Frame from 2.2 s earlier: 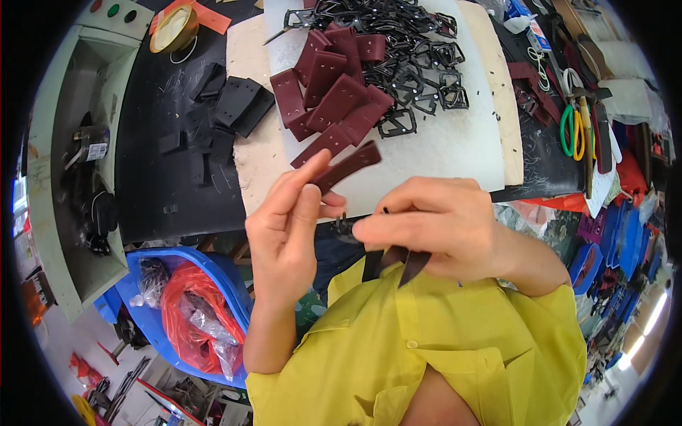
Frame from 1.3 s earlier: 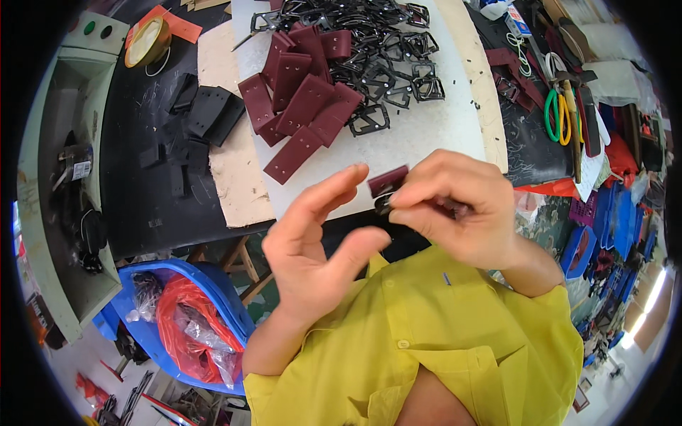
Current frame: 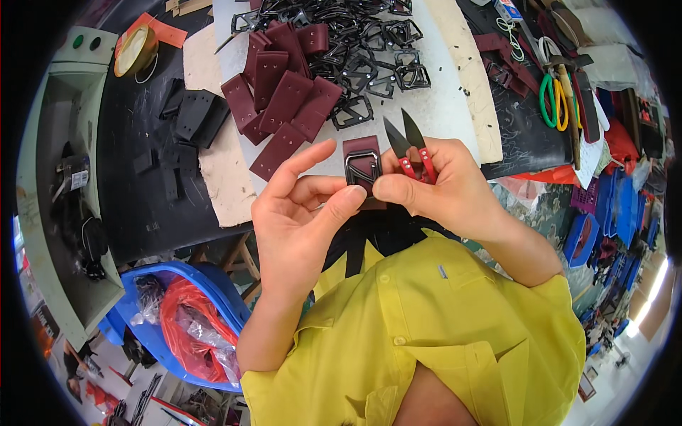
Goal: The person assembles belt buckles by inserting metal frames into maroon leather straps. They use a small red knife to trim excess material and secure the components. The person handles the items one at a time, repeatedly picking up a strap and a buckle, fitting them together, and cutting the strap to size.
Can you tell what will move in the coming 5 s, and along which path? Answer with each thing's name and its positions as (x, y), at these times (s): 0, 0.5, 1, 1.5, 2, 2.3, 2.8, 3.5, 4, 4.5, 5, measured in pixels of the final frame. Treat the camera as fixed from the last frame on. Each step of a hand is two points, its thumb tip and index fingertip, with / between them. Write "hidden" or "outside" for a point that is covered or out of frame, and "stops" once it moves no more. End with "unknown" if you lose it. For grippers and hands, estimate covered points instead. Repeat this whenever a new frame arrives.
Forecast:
red-handled thread snips: (411, 149) (446, 195) (423, 167) (404, 193) (399, 183) (398, 203) (438, 92) (381, 172) (379, 190) (386, 182) (352, 206)
maroon leather strap: (362, 165) (382, 160) (375, 211) (360, 217) (347, 192) (369, 180) (357, 158) (334, 202) (334, 198) (339, 191) (315, 180)
dark metal buckle frame: (362, 174) (381, 172) hidden hidden hidden hidden hidden hidden hidden (334, 180) (326, 183)
left hand: (356, 194)/(329, 146) (356, 190)/(346, 158) (377, 206)/(375, 189) (357, 210)/(362, 196) (345, 193)/(345, 178) (358, 194)/(358, 182) (353, 151)/(345, 149) (311, 221)/(315, 209) (308, 213)/(314, 201) (323, 216)/(319, 199) (288, 207)/(298, 181)
right hand: (378, 186)/(390, 188) (391, 195)/(399, 181) (383, 185)/(386, 173) (411, 205)/(405, 185) (409, 202)/(405, 181) (395, 218)/(385, 204) (411, 107)/(397, 93) (374, 188)/(338, 153) (391, 199)/(371, 185) (396, 194)/(382, 178) (362, 208)/(339, 196)

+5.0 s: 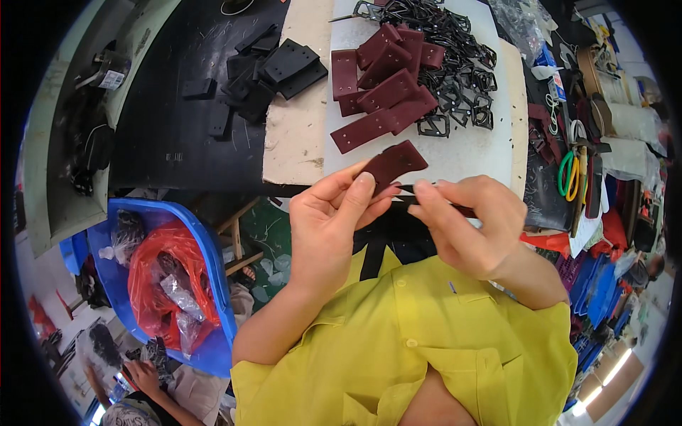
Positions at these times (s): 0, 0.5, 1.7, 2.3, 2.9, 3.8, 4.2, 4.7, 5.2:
red-handled thread snips: (428, 196) (433, 196) (470, 162) (511, 153) (545, 157) (513, 148) (494, 151) (463, 218) (475, 195)
maroon leather strap: (392, 166) (408, 175) (428, 184) (457, 163) (534, 138) stops
dark metal buckle frame: (405, 171) (402, 171) (427, 185) (462, 163) (536, 139) stops
dark metal buckle frame: (482, 117) (482, 117) (482, 117) (482, 117) (493, 127) (480, 149) (433, 150) (423, 172) (417, 181)
left hand: (368, 179)/(376, 162) (386, 199)/(380, 173) (408, 183)/(414, 181) (428, 180)/(423, 150) (482, 136)/(504, 115) (435, 123)/(452, 107) (432, 150)/(429, 123) (422, 167)/(417, 148) (426, 181)/(421, 156)
right hand: (429, 202)/(429, 182) (418, 198)/(419, 188) (448, 170)/(443, 166) (492, 159)/(482, 147) (526, 140)/(528, 129) (490, 142)/(489, 127) (463, 156)/(462, 147) (449, 189)/(462, 171) (453, 182)/(461, 163)

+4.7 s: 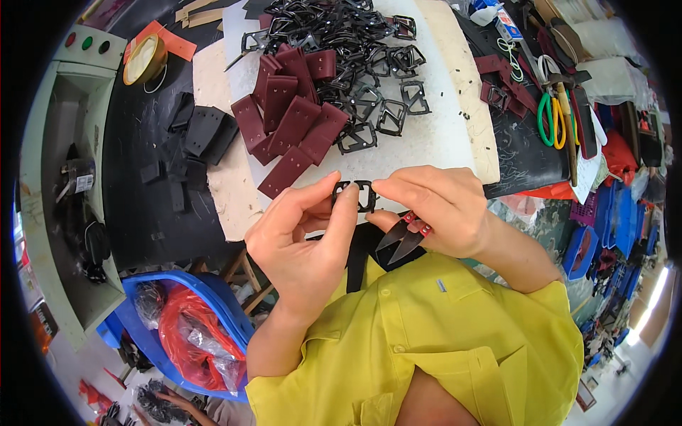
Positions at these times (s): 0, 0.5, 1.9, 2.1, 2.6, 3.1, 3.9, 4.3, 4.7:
red-handled thread snips: (407, 235) (414, 207) (438, 196) (416, 224) (406, 200) (425, 215) (415, 233) (413, 214) (408, 207)
maroon leather strap: (285, 173) (285, 173) (285, 173) (298, 185) (353, 205) (363, 193) (356, 223) (362, 234) (367, 230)
dark metal buckle frame: (354, 196) (355, 205) (376, 175) (349, 224) (353, 228) (365, 219) (366, 236) stops
left hand: (348, 194)/(335, 178) (359, 205)/(350, 178) (276, 194)/(254, 175) (282, 208)/(273, 195) (320, 235)/(322, 211) (365, 243)/(338, 203) (341, 237)/(341, 217) (358, 255)/(347, 229) (361, 253)/(349, 216)
right hand: (388, 204)/(388, 187) (389, 197)/(386, 178) (391, 196)/(383, 177) (376, 233)/(362, 218) (368, 227)/(361, 217) (378, 224)/(370, 205) (370, 239)/(382, 221) (372, 252)/(380, 231) (374, 250)/(385, 231)

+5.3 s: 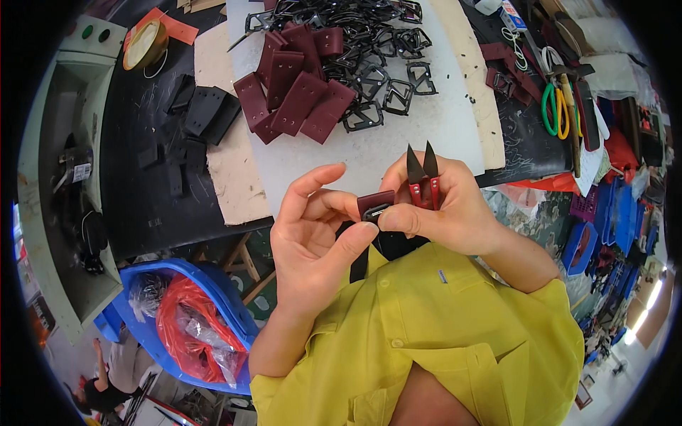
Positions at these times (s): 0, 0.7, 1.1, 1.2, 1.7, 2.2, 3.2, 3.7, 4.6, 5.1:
red-handled thread snips: (424, 177) (427, 162) (442, 139) (436, 146) (416, 253) (429, 199) (425, 190) (407, 210) (417, 185) (414, 182)
maroon leather strap: (376, 202) (383, 210) (383, 176) (378, 183) (354, 194) (372, 224) (366, 191) (372, 187) (349, 183) (366, 179)
dark metal buckle frame: (375, 213) (383, 215) (386, 177) (382, 183) hidden hidden hidden hidden hidden (363, 172)
left hand: (372, 229)/(338, 166) (372, 225)/(367, 209) (346, 196)/(350, 177) (350, 197)/(350, 180) (344, 196)/(349, 179) (374, 213)/(371, 200) (355, 205)/(354, 185) (358, 197)/(359, 182) (330, 190)/(332, 179) (346, 201)/(332, 177)
right hand: (383, 220)/(392, 202) (396, 193)/(396, 193) (415, 144)/(406, 159) (409, 154)/(402, 164) (387, 235)/(382, 225) (380, 197)/(387, 196) (414, 209)/(401, 184) (404, 223)/(390, 208) (411, 203)/(403, 165) (416, 193)/(409, 170)

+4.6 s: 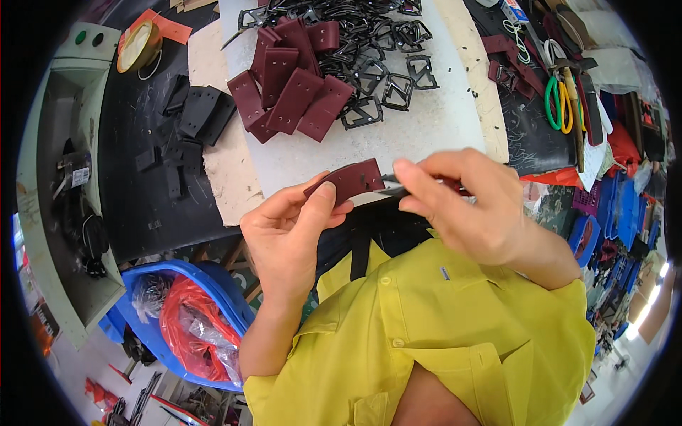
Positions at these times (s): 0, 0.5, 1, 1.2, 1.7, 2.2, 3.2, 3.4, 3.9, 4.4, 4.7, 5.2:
red-handled thread snips: (418, 184) (415, 180) (396, 188) (398, 189) (540, 65) (467, 112) (442, 169) (442, 166) (425, 230) (467, 182) (508, 144) (443, 180)
maroon leather strap: (347, 182) (365, 178) (377, 160) (375, 167) (496, 65) (492, 42) stops
dark metal buckle frame: hidden (362, 171) (361, 149) (365, 158) (501, 65) hidden hidden hidden hidden hidden hidden hidden
dark metal buckle frame: (397, 92) (397, 92) (397, 92) (397, 92) (403, 87) (399, 125) (373, 169) (371, 177) (366, 182) (404, 132) (436, 114) (363, 186)
maroon leather strap: (295, 100) (295, 100) (295, 100) (295, 100) (295, 100) (295, 100) (295, 100) (295, 100) (295, 100) (295, 100) (289, 131) (321, 181)
maroon leather strap: hidden hidden hidden hidden hidden hidden hidden hidden hidden hidden (312, 117) (339, 149)
left hand: (328, 190)/(330, 178) (345, 201)/(330, 177) (342, 187)/(344, 158) (355, 197)/(337, 167) (403, 114)/(403, 87) (388, 132)/(381, 113) (374, 172)/(358, 160) (368, 181)/(346, 173) (367, 182)/(348, 178) (305, 151)/(291, 125) (289, 155)/(279, 144) (334, 174)/(315, 180)
right hand: (412, 202)/(403, 164) (417, 191)/(409, 167) (400, 195)/(401, 179) (393, 193)/(403, 183) (516, 62)/(517, 56) (419, 131)/(418, 119) (406, 173)/(406, 156) (394, 178)/(403, 167) (408, 196)/(405, 172) (421, 159)/(415, 138) (451, 133)/(445, 116) (386, 193)/(374, 178)

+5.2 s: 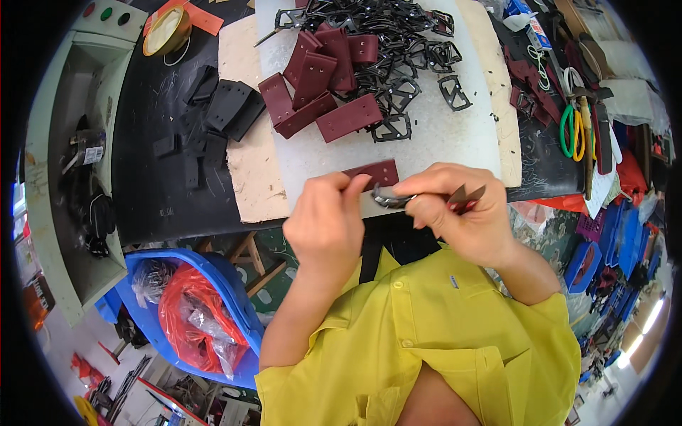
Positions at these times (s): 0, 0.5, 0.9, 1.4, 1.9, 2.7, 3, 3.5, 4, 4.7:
red-handled thread snips: (464, 200) (441, 205) (460, 178) (449, 227) (449, 190) (449, 144) (443, 150) (468, 185) (457, 182) (443, 197)
dark metal buckle frame: (391, 198) (383, 208) (394, 200) (406, 212) (404, 211) (403, 175) (406, 182) (397, 174) hidden hidden
maroon leather strap: (346, 187) (379, 184) (389, 192) (396, 198) (402, 202) (400, 170) (404, 180) (396, 183) (406, 213) (396, 215)
left hand: (358, 182)/(340, 186) (342, 198)/(350, 178) (389, 226)/(373, 192) (372, 202)/(378, 188) (393, 224)/(382, 188) (389, 193)/(376, 155) (393, 189)/(382, 164) (382, 188)/(380, 158) (403, 210)/(401, 198) (390, 208)/(390, 199)
right hand: (410, 206)/(400, 191) (394, 217)/(387, 200) (407, 198)/(417, 186) (410, 219)/(422, 198) (409, 219)/(420, 204) (415, 163)/(417, 175) (412, 170)/(424, 198) (425, 177)/(425, 174) (412, 180)/(417, 184) (447, 206)/(440, 189)

